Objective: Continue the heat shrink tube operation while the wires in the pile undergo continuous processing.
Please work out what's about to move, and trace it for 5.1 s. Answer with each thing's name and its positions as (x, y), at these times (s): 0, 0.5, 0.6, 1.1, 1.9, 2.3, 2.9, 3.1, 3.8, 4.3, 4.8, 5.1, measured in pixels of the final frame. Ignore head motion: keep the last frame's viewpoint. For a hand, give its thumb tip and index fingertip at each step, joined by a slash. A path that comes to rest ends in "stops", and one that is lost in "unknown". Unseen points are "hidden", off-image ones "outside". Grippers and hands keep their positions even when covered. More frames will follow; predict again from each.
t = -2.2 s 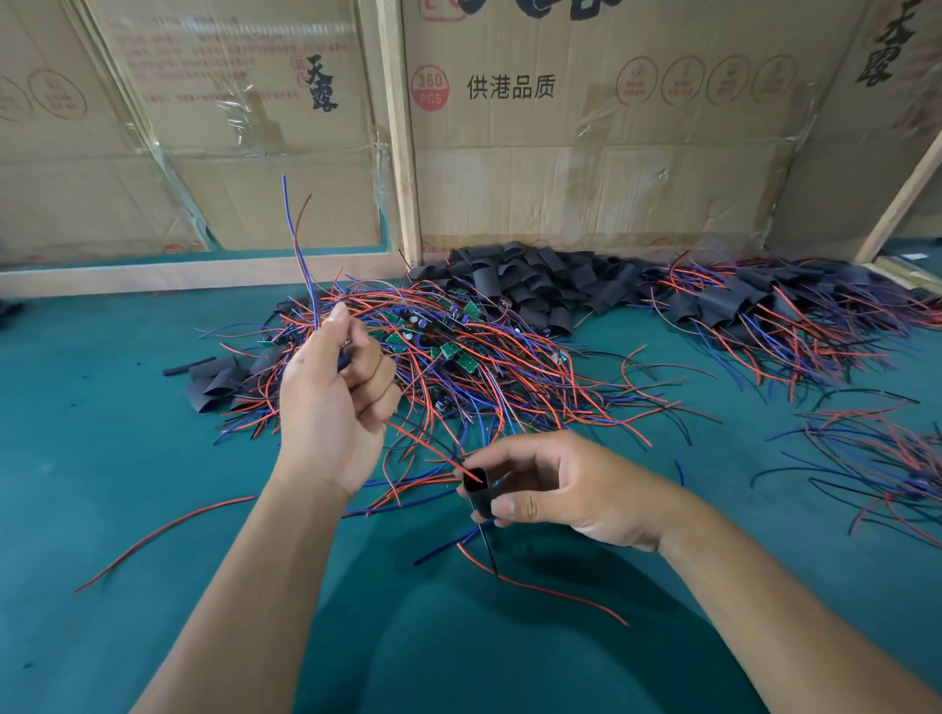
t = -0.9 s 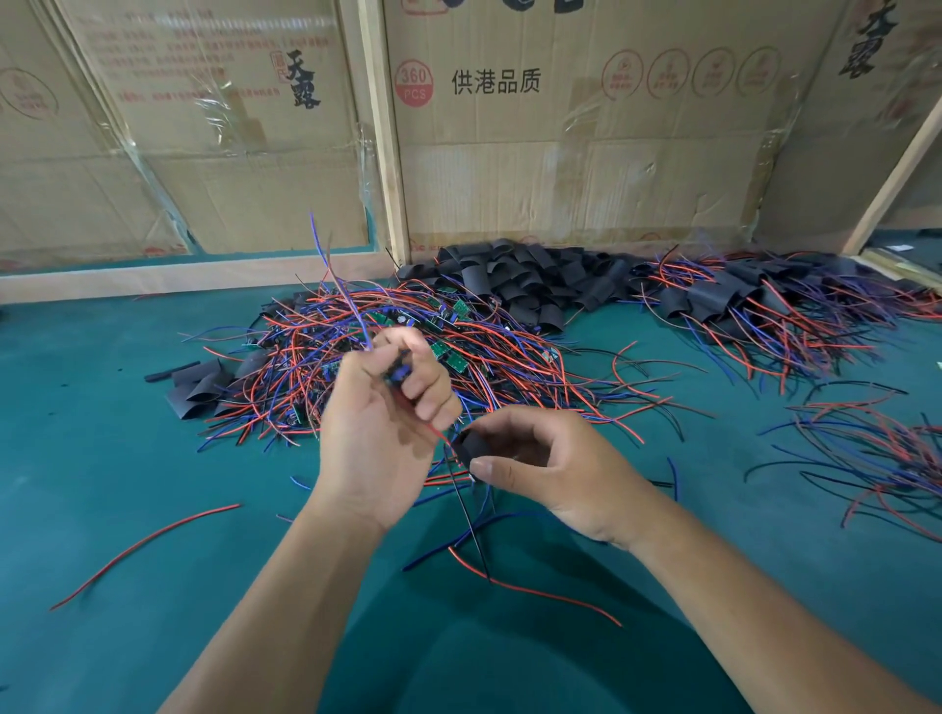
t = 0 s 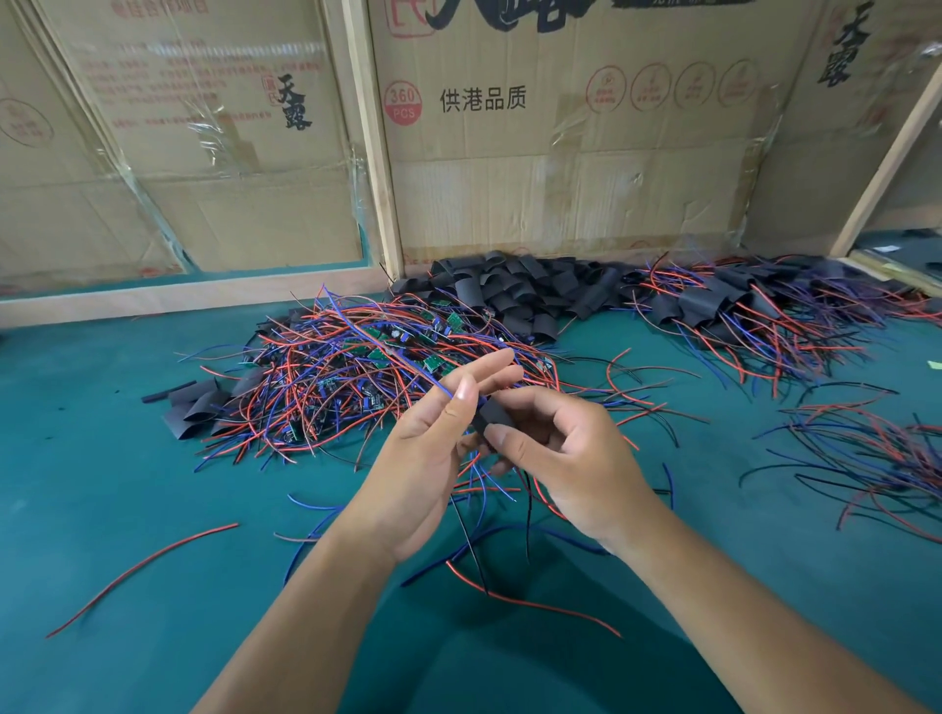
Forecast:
black heat shrink tube: (492, 418) (495, 413) (500, 412) (505, 413) (509, 423) (571, 351) hidden hidden hidden hidden hidden hidden
small circuit board with wires: (471, 406) (478, 407) (481, 407) (487, 407) (488, 413) (552, 345) hidden hidden hidden hidden hidden hidden
black heat shrink tube: (545, 327) (545, 327) (545, 327) (545, 327) (545, 327) (545, 327) (545, 327) (545, 327) (524, 317) (541, 294) (534, 422) (547, 417)
left hand: (473, 375)/(513, 354) (466, 399)/(523, 369) (469, 400)/(519, 362) (478, 402)/(495, 347) (470, 387)/(461, 415) (453, 383)/(468, 414) (477, 413)/(479, 439) (476, 410)/(479, 437) (484, 415)/(478, 444) (512, 425)/(513, 418) (570, 454)/(534, 389) (583, 456)/(542, 384)
right hand: (488, 429)/(480, 406) (495, 430)/(484, 407) (495, 429)/(487, 402) (500, 425)/(491, 391) (495, 435)/(497, 403) (553, 359)/(558, 338) (738, 246)/(752, 232) (697, 277)/(707, 277) (516, 326)/(516, 309) (541, 303)/(541, 292) (525, 416)/(523, 414) (553, 406)/(522, 404)

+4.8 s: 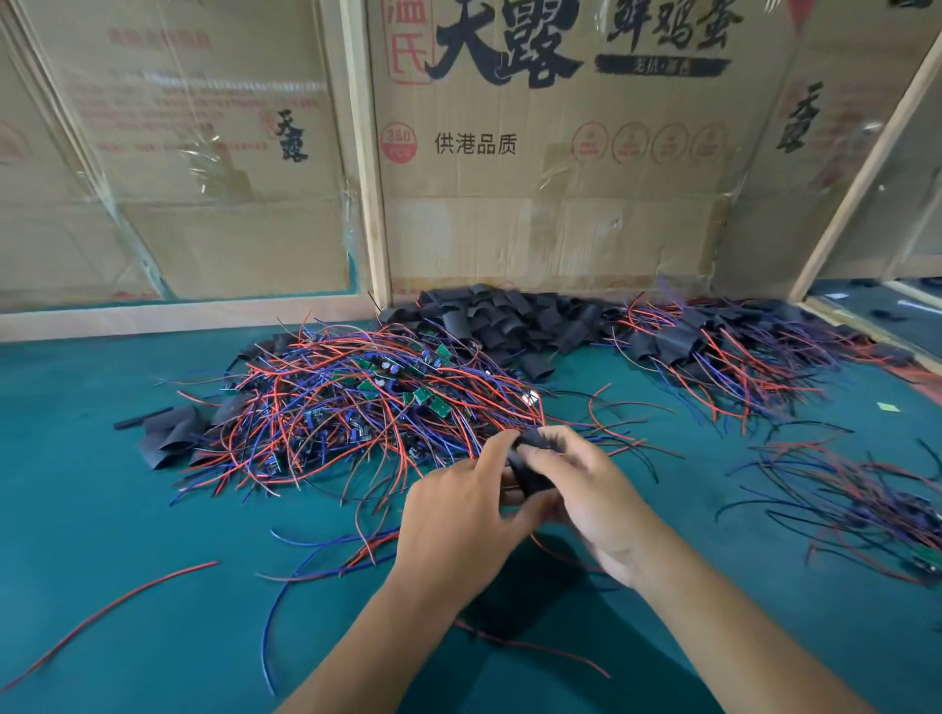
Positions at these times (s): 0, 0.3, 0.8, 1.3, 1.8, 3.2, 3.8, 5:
black heat shrink tube: (531, 464) (548, 461) (542, 456) (555, 433) (566, 435) (564, 451) (555, 460) (567, 453)
small circuit board with wires: hidden hidden hidden hidden hidden (413, 456) (462, 509) (446, 496)
left hand: (560, 492)/(525, 426) (574, 495)/(533, 422) (557, 491)/(526, 466) (501, 450)/(480, 423) (454, 455)/(434, 405) (420, 445)/(404, 447) (496, 503)/(465, 497) (482, 500)/(467, 488)
right hand: (515, 452)/(513, 450) (545, 445)/(513, 441) (535, 453)/(525, 441) (548, 423)/(537, 430) (553, 419)/(546, 435) (547, 427)/(530, 440) (528, 444)/(501, 436) (557, 429)/(521, 436)

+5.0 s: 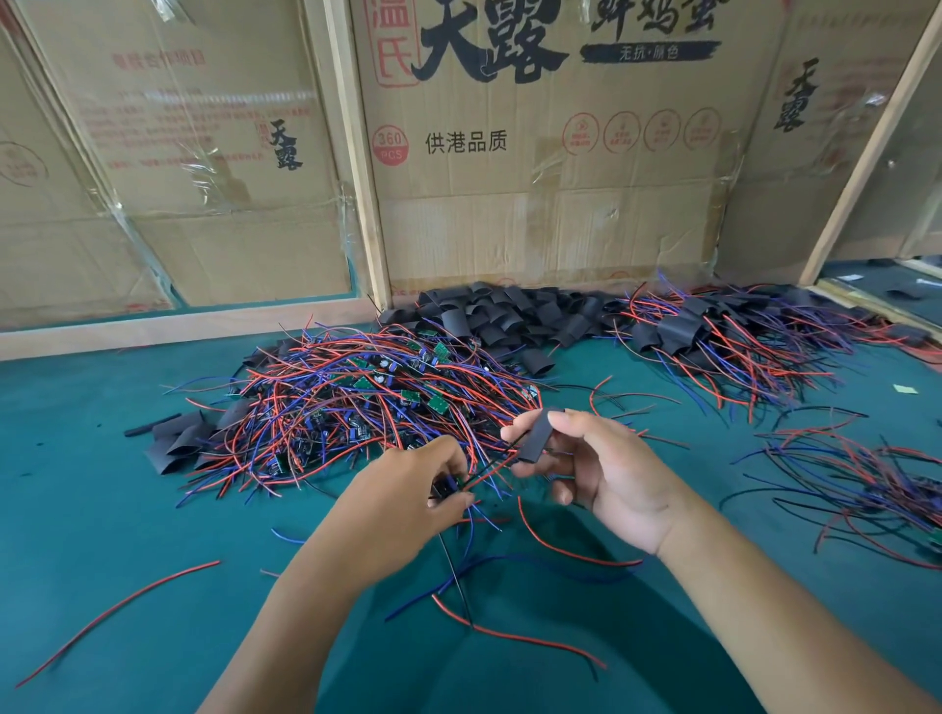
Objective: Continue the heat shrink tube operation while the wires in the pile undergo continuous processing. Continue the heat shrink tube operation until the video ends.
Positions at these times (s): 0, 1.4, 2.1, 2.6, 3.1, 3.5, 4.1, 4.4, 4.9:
black heat shrink tube: (536, 437) (568, 421) (563, 424) (547, 440) (522, 489) (514, 503) (512, 484) (513, 475) (515, 463)
small circuit board with wires: (440, 490) (439, 463) (445, 468) (452, 471) (470, 482) (429, 544) (468, 483) (473, 467) (476, 457)
left hand: (476, 494)/(461, 482) (474, 437)/(476, 462) (484, 444)/(498, 449) (482, 449)/(496, 450) (478, 466)/(493, 459) (439, 556)/(434, 533) (472, 497)/(460, 479) (470, 480)/(463, 469) (469, 473)/(472, 458)
right hand: (547, 420)/(513, 428) (552, 444)/(548, 399) (547, 446)/(541, 400) (543, 462)/(525, 411) (507, 507)/(495, 460) (500, 524)/(490, 485) (491, 511)/(491, 467) (494, 505)/(496, 456) (497, 488)/(500, 442)

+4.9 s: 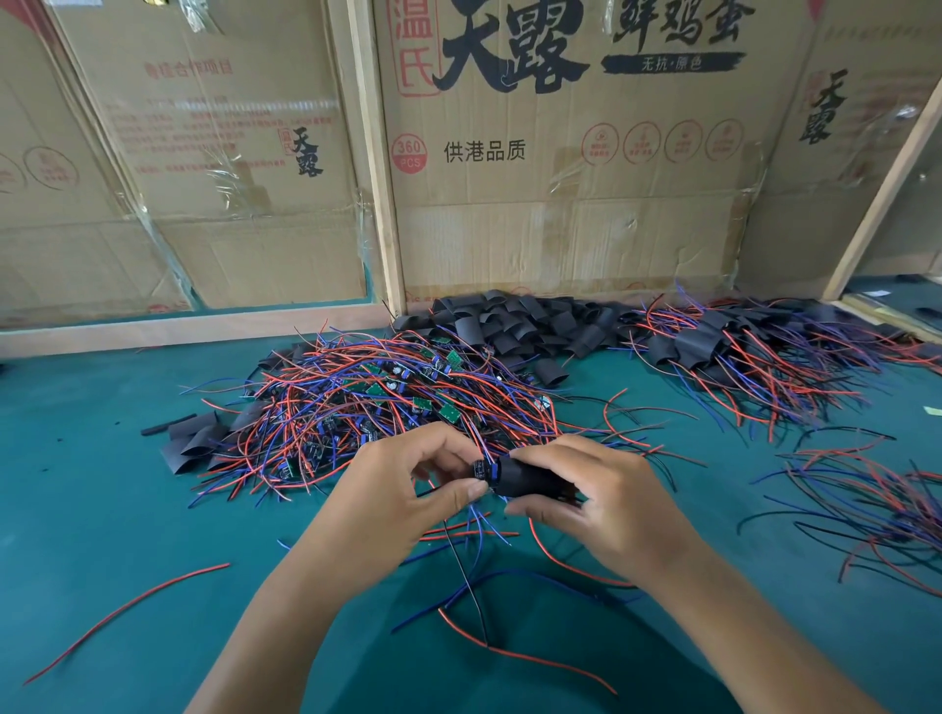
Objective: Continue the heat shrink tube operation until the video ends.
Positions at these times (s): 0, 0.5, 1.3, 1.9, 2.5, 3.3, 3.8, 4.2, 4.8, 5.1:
black heat shrink tube: (527, 477) (526, 482) (525, 495) (521, 501) (668, 347) hidden hidden hidden hidden hidden
small circuit board with wires: (487, 470) (495, 478) (496, 494) (500, 500) (654, 340) hidden hidden hidden hidden hidden
black heat shrink tube: (548, 371) (548, 371) (548, 371) (548, 371) (548, 371) (550, 369) (508, 384) (497, 462) (507, 435) (536, 416)
left hand: (479, 486)/(483, 470) (486, 483)/(492, 481) (503, 498)/(492, 497) (493, 504)/(486, 507) (491, 480)/(490, 478) (481, 465)/(483, 468) (497, 470)/(464, 409) (507, 474)/(503, 440) (529, 503)/(501, 414) (397, 381)/(416, 374)
right hand: (508, 502)/(511, 455) (507, 507)/(509, 456) (504, 519)/(498, 470) (516, 515)/(494, 474) (668, 370)/(666, 321) (540, 361)/(572, 367) (513, 396)/(516, 396) (504, 440)/(481, 488) (491, 447)/(486, 455) (528, 414)/(535, 436)

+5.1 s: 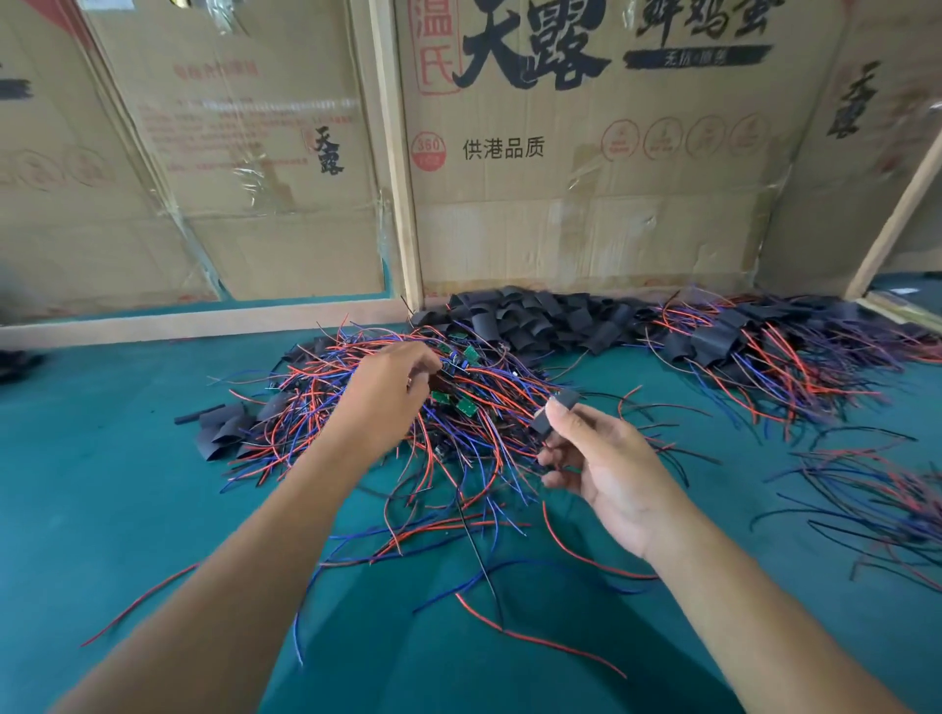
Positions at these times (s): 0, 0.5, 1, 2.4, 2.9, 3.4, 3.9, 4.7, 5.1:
black heat shrink tube: (553, 412) (551, 419) (560, 417) (497, 494) (491, 490) (512, 455) (517, 443) (513, 447) (506, 456)
small circuit board with wires: hidden (423, 371) (416, 358) (349, 390) (379, 402) (487, 439) (497, 434) (491, 440) (487, 450)
left hand: (417, 376)/(436, 369) (427, 373)/(425, 363) (412, 354)/(437, 351) (354, 356)/(360, 365) (386, 376)/(402, 344) (483, 414)/(497, 362) (496, 410)/(520, 372) (479, 448)/(514, 388) (479, 452)/(500, 400)
right hand: (546, 410)/(552, 431) (534, 415)/(543, 438) (544, 408)/(544, 431) (485, 517)/(485, 484) (470, 518)/(482, 479) (488, 475)/(498, 447) (499, 458)/(499, 443) (495, 462)/(496, 429) (492, 471)/(497, 434)

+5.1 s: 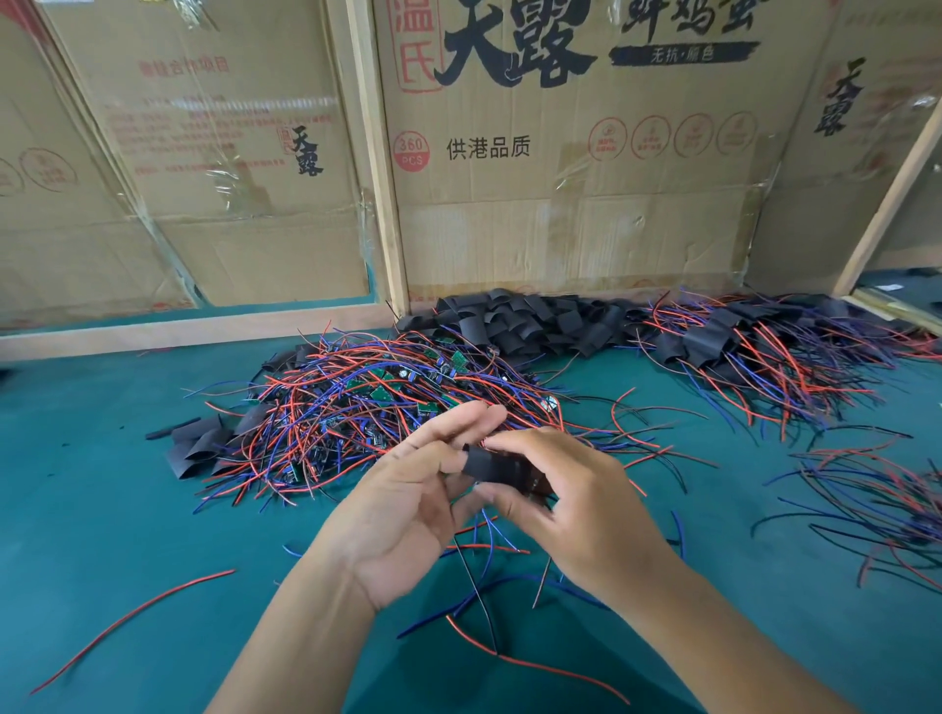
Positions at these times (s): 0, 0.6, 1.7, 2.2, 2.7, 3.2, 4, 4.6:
black heat shrink tube: (497, 468) (499, 467) (627, 353) (751, 259) hidden hidden hidden hidden
small circuit board with wires: (477, 462) (479, 464) (609, 348) (739, 258) hidden hidden hidden hidden
black heat shrink tube: hidden hidden hidden hidden hidden (600, 340) (576, 357) (511, 461)
left hand: (468, 465)/(489, 408) (470, 470)/(487, 444) (420, 417)/(438, 406) (416, 414)/(427, 404) (417, 414)/(431, 421) (416, 414)/(434, 425) (446, 421)/(450, 428) (511, 460)/(516, 462)
right hand: (483, 484)/(487, 444) (490, 482)/(500, 447) (616, 354)/(624, 362) (749, 262)/(769, 260) (580, 347)/(594, 359) (566, 359)/(593, 361) (591, 332)/(584, 370) (526, 463)/(531, 462)

